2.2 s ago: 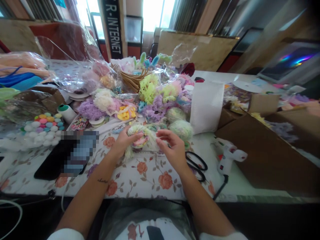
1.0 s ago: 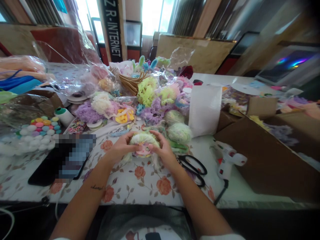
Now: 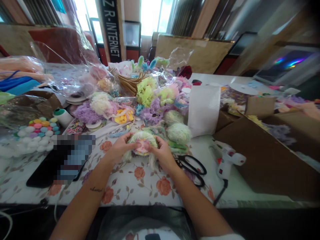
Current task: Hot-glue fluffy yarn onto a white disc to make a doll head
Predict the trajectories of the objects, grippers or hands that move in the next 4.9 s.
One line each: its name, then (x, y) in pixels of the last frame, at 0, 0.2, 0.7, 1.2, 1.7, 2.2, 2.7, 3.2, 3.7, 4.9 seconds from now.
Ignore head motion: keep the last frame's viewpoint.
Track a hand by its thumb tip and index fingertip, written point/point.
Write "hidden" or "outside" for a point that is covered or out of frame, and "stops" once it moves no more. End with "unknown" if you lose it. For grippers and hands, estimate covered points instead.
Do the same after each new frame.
doll head with pale green yarn hair: (142, 144) (143, 143) (112, 126) (129, 146) (137, 151) stops
yellow-green fluffy yarn bunch: (146, 91) (146, 91) (146, 91) (146, 91) (146, 91) (146, 91) (147, 86) (164, 97) (162, 99) (161, 83)
left hand: (142, 143)/(141, 135) (142, 143)/(140, 134) (107, 125)/(107, 122) (126, 145)/(130, 133) (136, 149)/(136, 141) (130, 137)/(127, 135) (129, 135)/(131, 135) (130, 135)/(132, 136) (131, 135)/(133, 136) (133, 136)/(135, 136)
right hand: (145, 145)/(146, 138) (144, 147)/(145, 138) (158, 133)/(156, 135) (148, 156)/(147, 152) (147, 142)/(146, 141) (146, 122)/(144, 118) (143, 100)/(142, 94) (161, 105)/(162, 101) (153, 106)/(154, 102) (136, 88)/(135, 88)

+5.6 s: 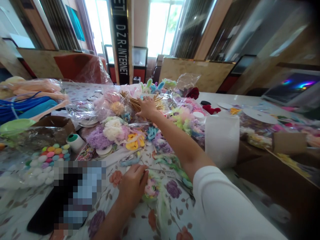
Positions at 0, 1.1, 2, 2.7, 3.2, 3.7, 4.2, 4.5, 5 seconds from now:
small clear packet of pale trinkets: hidden (140, 121) (152, 155) stops
left hand: (146, 170)/(148, 170) (145, 171)/(148, 169) (144, 169)/(147, 168) (144, 169)/(147, 168) (145, 170)/(148, 168) (145, 170)/(148, 168) (145, 170)/(148, 168) (145, 170)/(148, 168) (141, 167)/(143, 163)
right hand: (136, 114)/(138, 98) (140, 121)/(141, 118) (155, 155)/(154, 155) (134, 118)/(134, 114) (140, 113)/(137, 114) (144, 107)/(141, 108) (137, 105)/(134, 106) (135, 105)/(132, 108) (134, 100)/(132, 104)

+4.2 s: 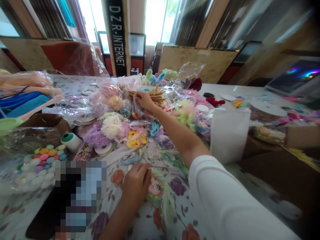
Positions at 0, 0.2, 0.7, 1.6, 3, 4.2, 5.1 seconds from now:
clear bag for silver charms: hidden hidden (143, 111) (136, 148) (136, 163) (129, 160) (139, 169)
clear bag of multicolored charms: (126, 110) (126, 110) (126, 110) (126, 110) (126, 106) hidden (173, 178)
left hand: (148, 169)/(151, 167) (148, 170)/(151, 167) (144, 166)/(147, 162) (134, 158)/(133, 158) (133, 157)/(131, 157) (119, 156)/(120, 154) (137, 165)/(134, 161)
right hand: (137, 99)/(134, 101) (135, 100)/(132, 103) (134, 94)/(132, 98) (146, 125)/(141, 123) (128, 100)/(126, 101) unknown

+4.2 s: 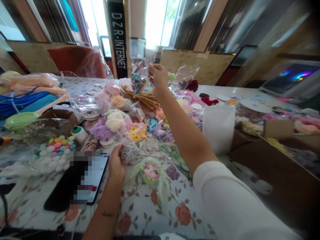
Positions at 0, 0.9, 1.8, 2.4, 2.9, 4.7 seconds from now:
clear bag for silver charms: (130, 149) (139, 154) (160, 185) (150, 187) (158, 169) (145, 147)
clear bag of multicolored charms: hidden (166, 156) (183, 148) (183, 148) (183, 148) (172, 139)
left hand: (122, 146)/(122, 144) (137, 150)/(135, 148) (153, 171)/(147, 171) (151, 179)/(143, 177) (139, 164)/(151, 151) (135, 148)/(142, 145)

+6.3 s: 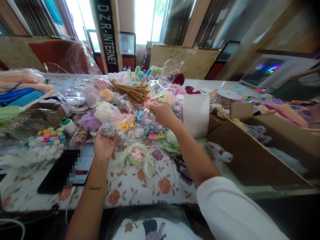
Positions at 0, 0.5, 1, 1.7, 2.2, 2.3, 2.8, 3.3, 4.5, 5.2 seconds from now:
clear bag for silver charms: (111, 127) (137, 101) (148, 105) (157, 115) (137, 88) (129, 99) (109, 135) stops
cluster of colorful crown charms: (152, 133) (152, 133) (152, 133) (152, 133) (152, 133) (152, 133) (152, 133) (152, 133) (138, 125) (140, 126)
left hand: (101, 129)/(105, 126) (134, 92)/(136, 91) (140, 94)/(141, 87) (162, 101)/(156, 105) (121, 82)/(126, 86) (114, 99)/(118, 101) (109, 140)/(95, 133) (135, 134)/(128, 121) (141, 133)/(140, 128) (141, 132)/(140, 129)
right hand: (155, 110)/(151, 112) (160, 126)/(154, 125) (159, 126)/(161, 119) (162, 121)/(162, 120) (160, 116)/(158, 111) (157, 113)/(156, 108) (162, 113)/(160, 107) (154, 109)/(155, 112) (152, 121)/(152, 123) (154, 105)/(159, 107)

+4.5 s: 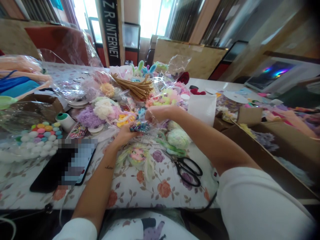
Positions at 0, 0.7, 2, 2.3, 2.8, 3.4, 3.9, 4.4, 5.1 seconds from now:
tiny silver charm: hidden hidden (159, 141) (155, 143) (152, 145) (153, 147) stops
left hand: (143, 134)/(141, 128) (142, 133)/(141, 128) (158, 148)/(162, 139) (154, 144)/(155, 139) (152, 144)/(149, 146) (152, 146)/(148, 149) (153, 147)/(150, 150) (152, 147)/(150, 149) (154, 149)/(147, 153)
right hand: (155, 122)/(155, 124) (158, 104)/(164, 107) (158, 142)/(159, 145) (154, 148)/(152, 146) (155, 144)/(155, 148) (156, 145)/(155, 148) (153, 146)/(153, 149) (153, 145)/(153, 148) (153, 147)/(154, 150)

